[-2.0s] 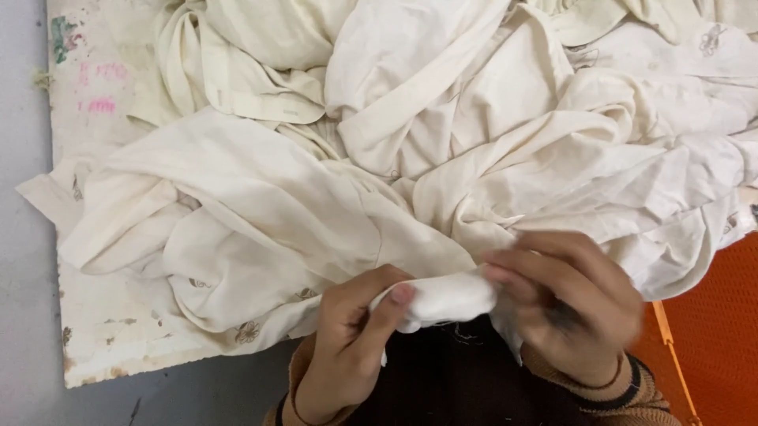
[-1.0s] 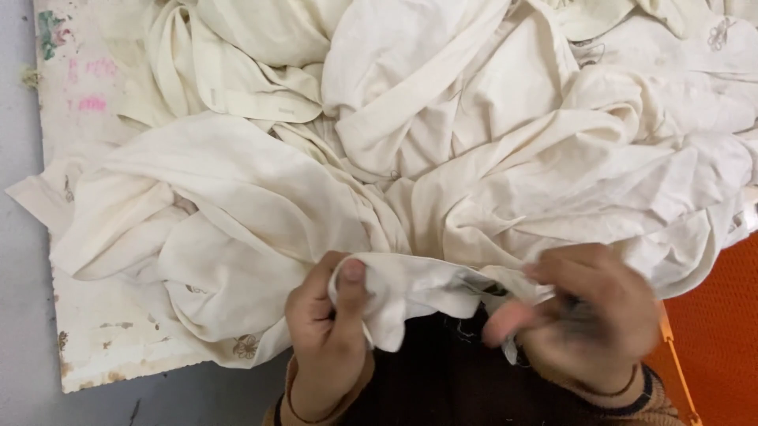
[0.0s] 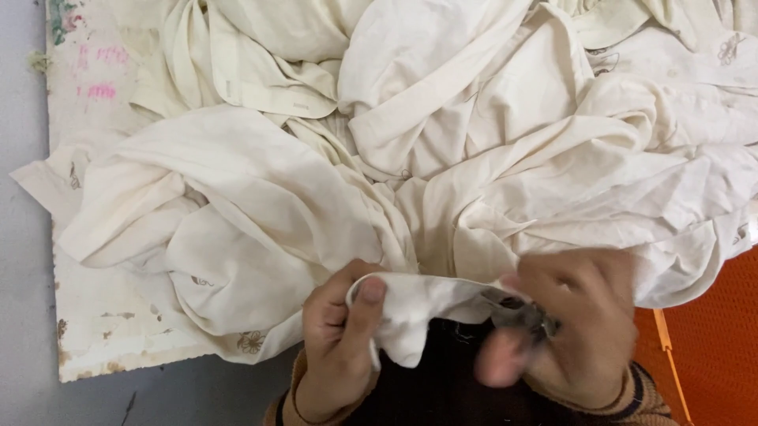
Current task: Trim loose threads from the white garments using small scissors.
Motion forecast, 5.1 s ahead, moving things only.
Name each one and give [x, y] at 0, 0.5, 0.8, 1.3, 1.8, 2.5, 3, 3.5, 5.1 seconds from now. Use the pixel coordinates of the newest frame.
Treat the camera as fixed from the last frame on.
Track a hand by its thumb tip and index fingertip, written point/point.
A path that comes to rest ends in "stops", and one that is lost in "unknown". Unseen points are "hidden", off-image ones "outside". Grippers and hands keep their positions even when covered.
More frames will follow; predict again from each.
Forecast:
small teal-handled thread snips: [535, 323] [556, 363] [588, 329] [538, 353] [720, 332] [611, 324] [581, 327] [543, 386] [640, 396]
white shirt with embroidered flowers: [403, 243] [415, 240] [419, 229] [429, 224] [428, 232] [430, 234] [429, 230] [426, 228] [421, 221]
left hand: [374, 282]/[393, 307] [430, 290]/[449, 288] [328, 251]/[314, 244] [415, 266]/[438, 270] [420, 281]/[436, 299] [445, 282]/[448, 299] [447, 276]/[445, 299] [448, 271]/[453, 280] [474, 319]/[415, 268]
right hand: [485, 324]/[507, 283] [505, 331]/[515, 308] [549, 294]/[563, 271] [473, 328]/[509, 304] [688, 302]/[654, 289] [577, 324]/[567, 287] [523, 331]/[517, 324] [481, 373]/[498, 351] [690, 366]/[728, 423]

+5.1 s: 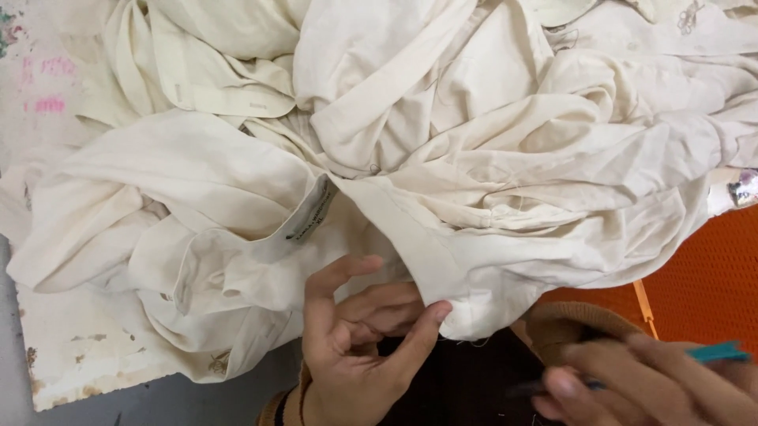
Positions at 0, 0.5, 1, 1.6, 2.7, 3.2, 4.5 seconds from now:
small teal-handled thread snips: [622, 372] [584, 351] [586, 332] [541, 313] [555, 327] [687, 282] [651, 299]
white shirt with embroidered flowers: [385, 219] [399, 230] [415, 234] [416, 233] [409, 234] [407, 229] [413, 235]
left hand: [447, 315]/[381, 268] [480, 346]/[477, 339] [465, 329]/[459, 336] [461, 329]/[454, 335] [443, 306]/[442, 300] [413, 302]/[416, 294] [375, 282]/[390, 284]
right hand: [668, 337]/[706, 391] [509, 360]/[499, 336] [514, 322]/[509, 311] [534, 312]/[532, 303] [547, 291]/[528, 295] [667, 228]/[650, 235] [587, 268]/[597, 244]

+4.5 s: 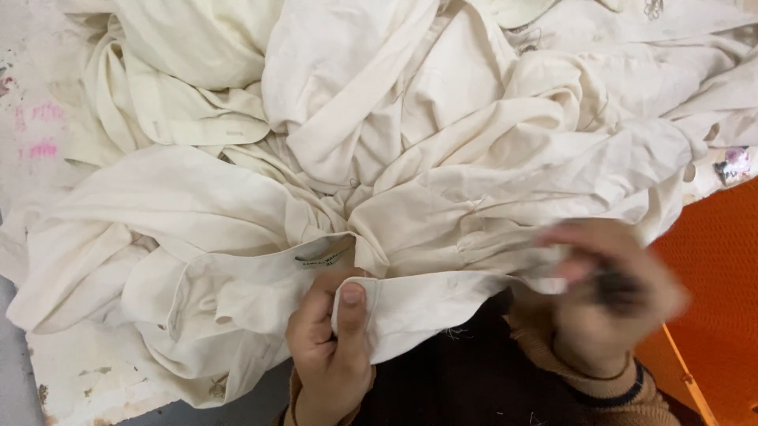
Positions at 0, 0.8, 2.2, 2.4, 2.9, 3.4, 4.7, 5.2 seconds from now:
small teal-handled thread snips: [614, 288] [634, 276] [521, 341] [527, 353] [544, 388] [506, 386] [529, 387] [525, 410]
white shirt with embroidered flowers: [385, 243] [382, 243] [353, 240] [365, 242] [369, 248] stops
left hand: [349, 291]/[368, 292] [355, 365]/[381, 363] [398, 320]/[403, 340] [415, 336]/[427, 344] [429, 357]/[443, 373] [442, 363]/[451, 375] [434, 361]/[450, 369] [443, 375]/[457, 376]
right hand: [551, 262]/[562, 237] [611, 274]/[586, 290] [491, 372]/[467, 338] [483, 320]/[457, 305] [463, 344]/[465, 333] [466, 354]/[466, 337] [464, 351]/[463, 344] [477, 386]/[463, 357]

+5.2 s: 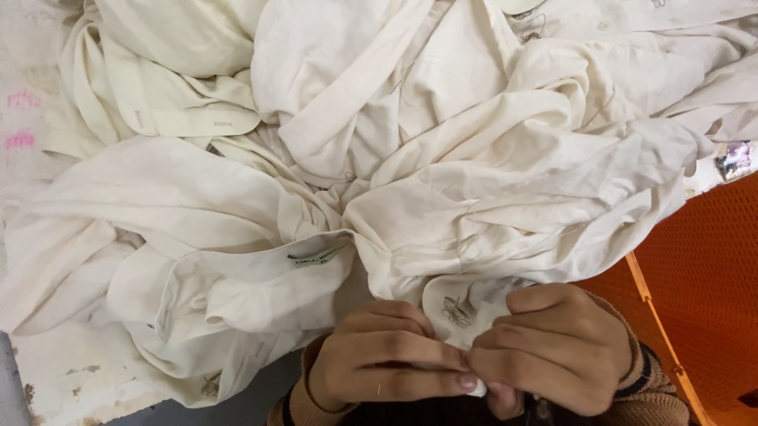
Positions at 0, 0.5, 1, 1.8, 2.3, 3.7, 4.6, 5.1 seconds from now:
small teal-handled thread snips: [540, 408] [553, 386] [506, 386] [641, 425] [494, 321] hidden [584, 285] hidden
white shirt with embroidered flowers: [379, 243] [379, 243] [379, 244] [374, 231] [370, 237] [393, 232] [376, 235] [376, 151]
left hand: [454, 373]/[470, 375] [430, 364]/[457, 367] [443, 356]/[463, 364] [440, 336]/[441, 343] [434, 345]/[446, 353] [270, 306]/[269, 270] [280, 296]/[290, 305] outside
right hand: [490, 384]/[473, 353] [481, 352]/[485, 344] [476, 352]/[462, 338] outside/[546, 380] [488, 322]/[482, 303] unknown

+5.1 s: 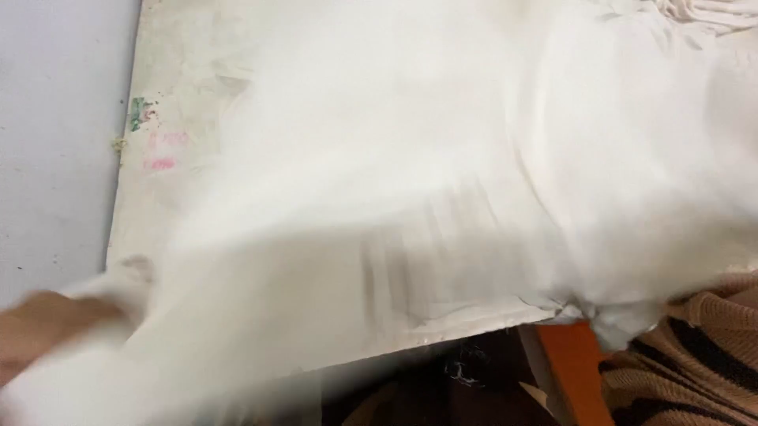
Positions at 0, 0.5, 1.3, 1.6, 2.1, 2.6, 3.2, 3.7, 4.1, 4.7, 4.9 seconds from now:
small teal-handled thread snips: hidden hidden [503, 332] [544, 348] [491, 322] [515, 286] [486, 292] [491, 355] [575, 359] [455, 324] [596, 329]
white shirt with embroidered flowers: [426, 189] [428, 196] [430, 208] [438, 206] [441, 206] [443, 205] [449, 206] [441, 211] [436, 210] [437, 213] [441, 217]
left hand: [53, 250]/[66, 259] [229, 253]/[223, 240] [230, 255]/[265, 249] [428, 300]/[418, 285] [405, 301]/[387, 285] [406, 287]/[440, 285] [401, 284]/[398, 261] [416, 292]/[416, 316] [382, 296]/[396, 287] [408, 331]/[409, 341] [385, 332]/[394, 338]

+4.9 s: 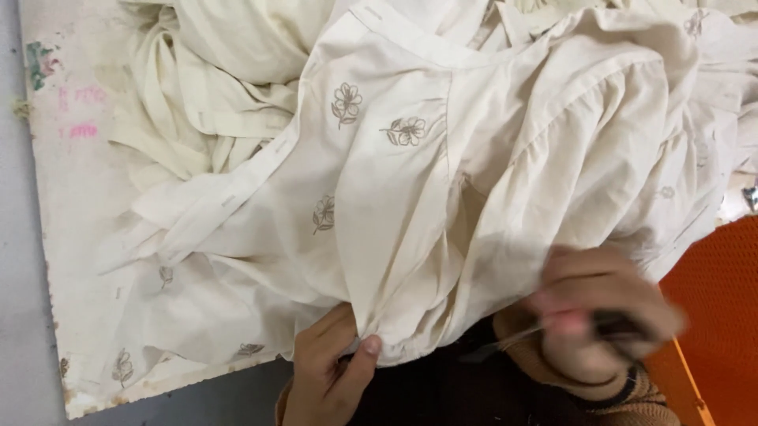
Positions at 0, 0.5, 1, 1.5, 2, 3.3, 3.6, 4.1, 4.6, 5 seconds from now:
small teal-handled thread snips: [616, 329] [714, 219] [686, 288] [671, 180] [656, 68] [710, 268] [514, 287] [545, 264] [484, 256] [541, 282]
white shirt with embroidered flowers: [432, 201] [390, 256] [414, 244] [441, 165] [395, 224] [406, 197] [416, 193] [400, 197] stops
left hand: [376, 337]/[385, 339] [32, 315]/[32, 287] [504, 302]/[472, 210] outside [214, 165]/[186, 128] [454, 249]/[436, 250] [439, 269]/[438, 277] [426, 265]/[448, 258] [436, 267]/[445, 243] [408, 256]/[429, 255]
right hand: [556, 310]/[549, 303] [660, 183]/[734, 143] [649, 257]/[641, 226] outside [581, 59]/[600, 47] [621, 245]/[656, 260] [472, 287]/[473, 246] [509, 269]/[502, 259] [480, 261]/[489, 228] [475, 305]/[472, 255]

